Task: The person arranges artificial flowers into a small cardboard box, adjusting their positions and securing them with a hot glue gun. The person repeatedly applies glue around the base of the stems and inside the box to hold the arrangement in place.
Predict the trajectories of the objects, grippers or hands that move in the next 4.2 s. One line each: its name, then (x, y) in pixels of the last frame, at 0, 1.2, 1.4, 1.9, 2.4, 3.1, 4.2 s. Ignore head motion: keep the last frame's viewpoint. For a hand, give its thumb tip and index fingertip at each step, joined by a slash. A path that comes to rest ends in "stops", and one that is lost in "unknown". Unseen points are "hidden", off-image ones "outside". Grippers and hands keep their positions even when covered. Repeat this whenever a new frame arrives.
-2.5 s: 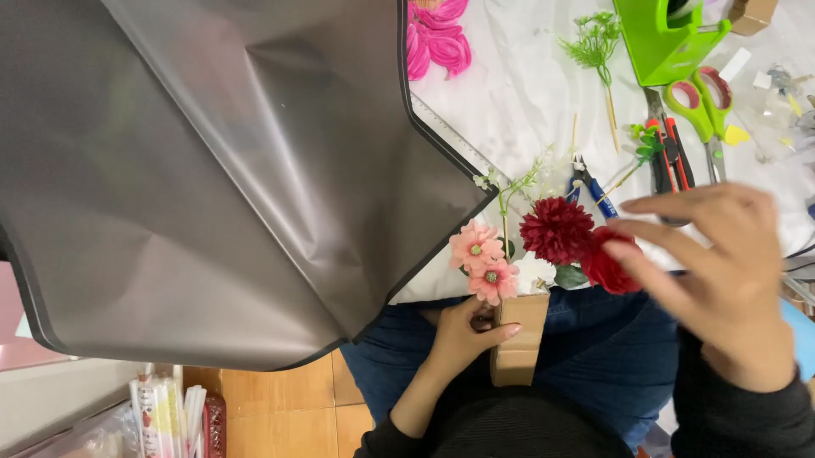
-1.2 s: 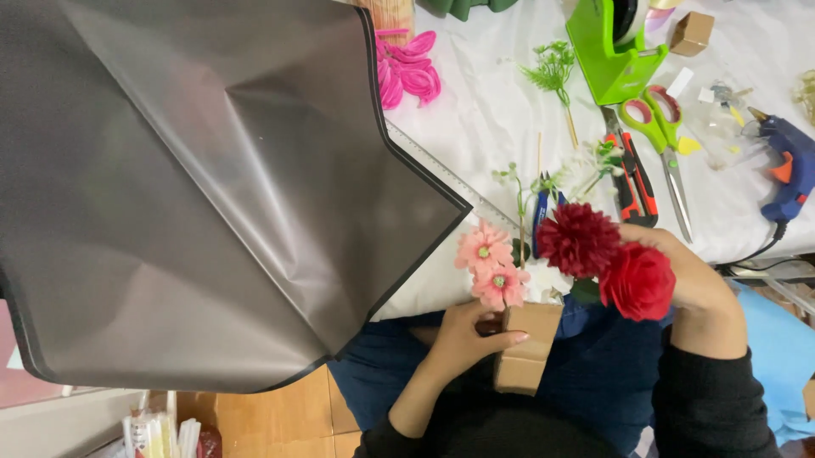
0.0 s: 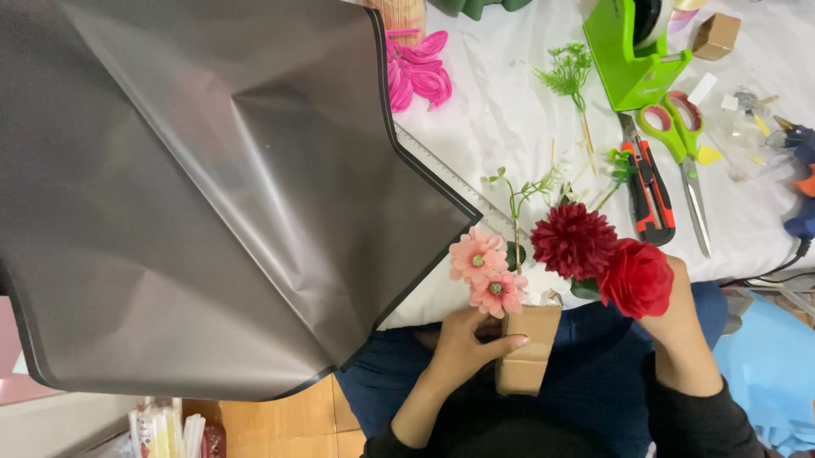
left hand: (524, 340)/(507, 331) (526, 331)/(504, 323) (527, 331)/(500, 329) (532, 337)/(514, 324) (535, 335)/(519, 304) (534, 335)/(519, 303) (533, 336)/(518, 316)
right hand: (601, 284)/(602, 255) (557, 307)/(584, 331) (552, 300)/(578, 328) (582, 292)/(593, 311) (576, 301)/(586, 318) (568, 306)/(571, 313) (552, 292)/(584, 337)

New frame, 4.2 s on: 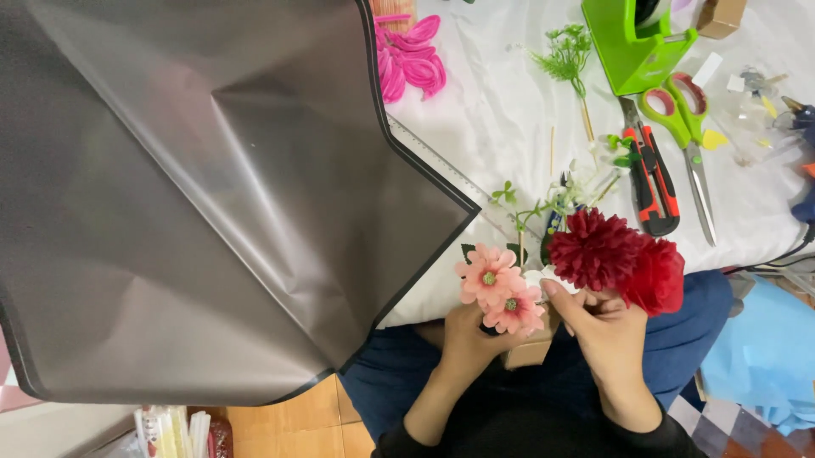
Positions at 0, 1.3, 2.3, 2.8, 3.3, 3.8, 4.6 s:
cardboard box with artificial flower arrangement: (545, 282) (545, 282) (552, 272) (562, 291) (552, 300) (549, 300) (568, 278)
left hand: (531, 330)/(516, 310) (526, 327)/(514, 313) (535, 330)/(517, 305) (538, 356)/(519, 303) (598, 310)/(625, 300) (582, 321)/(592, 288) (504, 334)/(460, 274)
right hand: (550, 285)/(583, 331) (555, 294)/(560, 287) (598, 281)/(593, 273) (555, 327)/(569, 300) (546, 329)/(562, 303) (542, 335)/(559, 299) (564, 323)/(585, 290)

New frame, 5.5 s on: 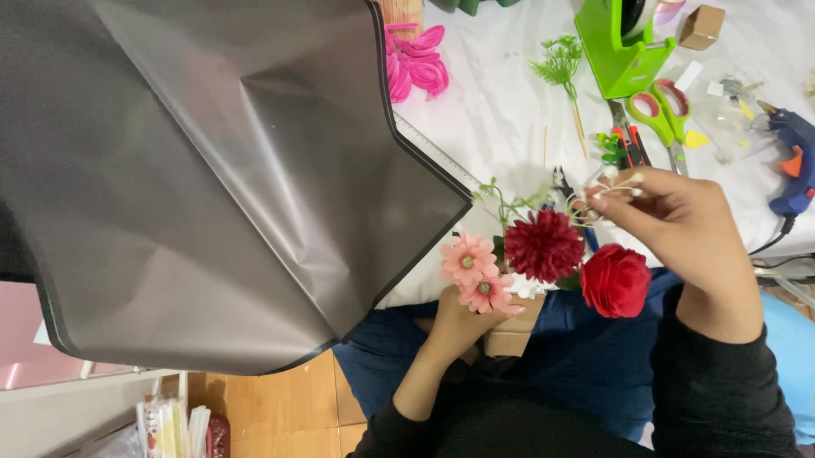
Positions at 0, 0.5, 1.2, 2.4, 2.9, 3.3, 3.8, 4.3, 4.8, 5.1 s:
left hand: (517, 310)/(492, 279) (513, 301)/(485, 302) (521, 323)/(503, 281) (523, 327)/(516, 286) (528, 329)/(520, 297) (527, 329)/(514, 315) (521, 327)/(506, 293) (520, 329)/(501, 291) (484, 309)/(441, 274) (483, 285)/(474, 289)
right hand: (596, 206)/(590, 196) (692, 180)/(703, 181) (631, 230)/(629, 222) (559, 276)/(549, 259) (573, 275)/(553, 257) (538, 305)/(548, 279) (519, 296)/(505, 264) (599, 290)/(600, 275) (537, 320)/(558, 320) (533, 326)/(545, 321)

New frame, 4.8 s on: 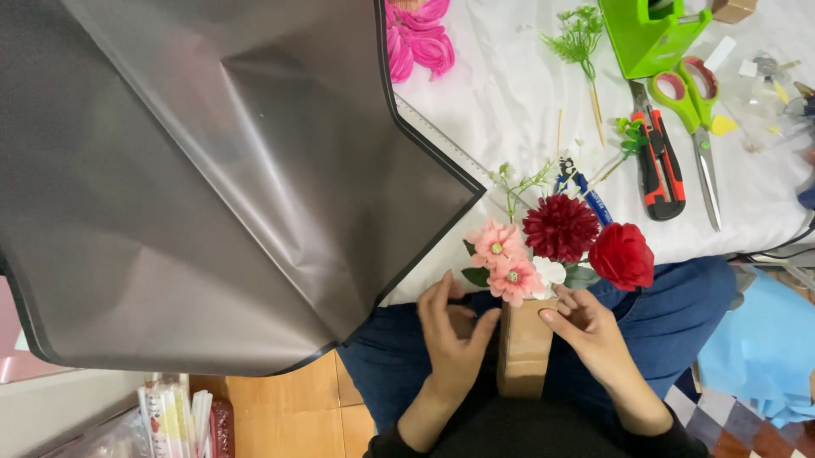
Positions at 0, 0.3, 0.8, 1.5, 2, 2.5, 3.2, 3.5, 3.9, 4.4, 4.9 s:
cardboard box with artificial flower arrangement: (540, 280) (534, 284) (542, 290) (542, 282) (538, 280) (530, 289) (541, 259) (556, 256) (551, 258) (562, 249) (560, 258)
left hand: (495, 312)/(449, 275) (494, 286)/(483, 290) (505, 281)/(506, 282) (502, 276)/(504, 285) (504, 274)/(504, 274) (495, 285)/(476, 277) (529, 276)/(526, 261) (503, 289)/(454, 244) (501, 296)/(446, 271) (503, 258)/(505, 255) (649, 220)/(658, 190)
right hand: (547, 316)/(568, 317) (542, 322)/(554, 317) (544, 329)/(548, 310) (544, 322)/(549, 292) (538, 315)/(562, 314) (531, 321)/(562, 320) (545, 291)/(559, 261) (564, 285)/(576, 256) (561, 290)/(581, 252) (569, 286)/(577, 267) (568, 286)/(573, 271)

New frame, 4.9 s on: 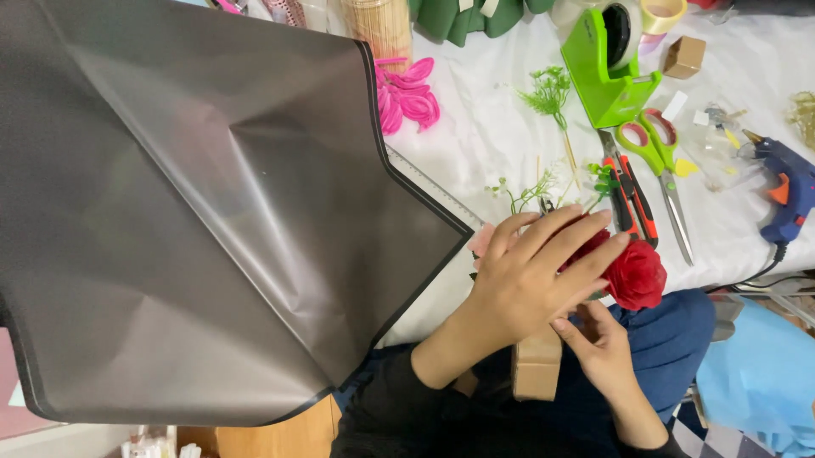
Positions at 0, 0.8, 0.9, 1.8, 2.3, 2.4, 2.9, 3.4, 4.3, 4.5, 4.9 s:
cardboard box with artificial flower arrangement: (548, 295) (549, 297) (553, 287) (556, 271) (540, 251) (524, 230) (487, 198) (471, 195) (477, 197) (483, 198) (493, 199)
small green leafy sprig on a skewer: (600, 184) (600, 184) (600, 184) (600, 184) (600, 184) (600, 184) (600, 184) (609, 137) stops
left hand: (617, 263)/(621, 236) (565, 272)/(563, 239) (518, 279)/(506, 263) (514, 307)/(482, 294) (534, 292)/(508, 258) (517, 267)/(492, 244) (488, 231)/(472, 218) (475, 230)/(462, 216) (478, 233)/(465, 218) (484, 234)/(472, 218) (495, 236)/(476, 218)
right hand: (556, 322)/(561, 307) (555, 324)/(559, 300) (559, 322)/(567, 298) (562, 305)/(576, 278) (552, 290)/(561, 263) (574, 270)/(578, 238) (692, 219)/(686, 214) (609, 167)/(616, 184) (595, 124)/(614, 126) (789, 181)/(813, 198) (782, 207)/outside

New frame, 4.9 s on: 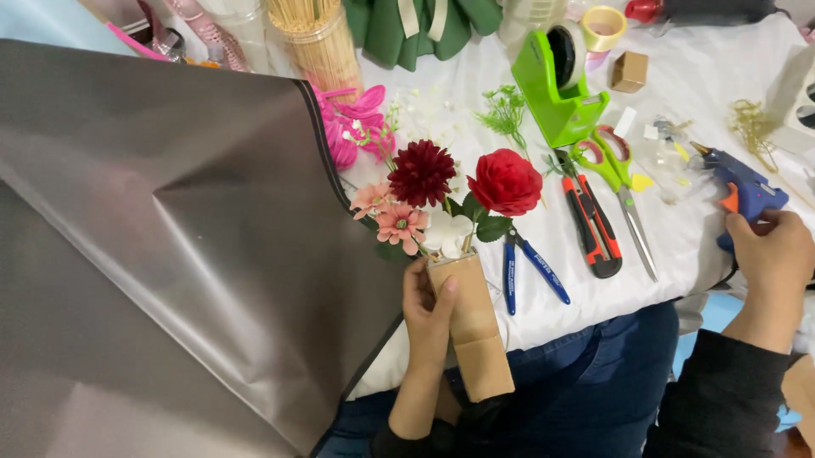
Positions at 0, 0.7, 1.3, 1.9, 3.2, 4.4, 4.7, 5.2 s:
cardboard box with artificial flower arrangement: (448, 239) (461, 247) (482, 262) (455, 276) (489, 300) (496, 307) (492, 300) (488, 308)
blue hot glue gun: (748, 188) (786, 197) (726, 306) (668, 344) (653, 342) (656, 346) (658, 346) (663, 350)
left hand: (453, 280)/(434, 258) (461, 291)/(445, 259) (474, 301)/(474, 243) (465, 341)/(462, 295) (493, 358)/(464, 318) (499, 357)/(468, 329) (491, 363)/(462, 324) (502, 368)/(463, 339)
right hand: (731, 215)/(769, 216) (767, 226)/(748, 212) (693, 339)/(667, 297) (647, 364)/(642, 359) (625, 353)/(633, 359) (621, 350)/(636, 374) (632, 355)/(642, 381) (645, 356)/(643, 367)

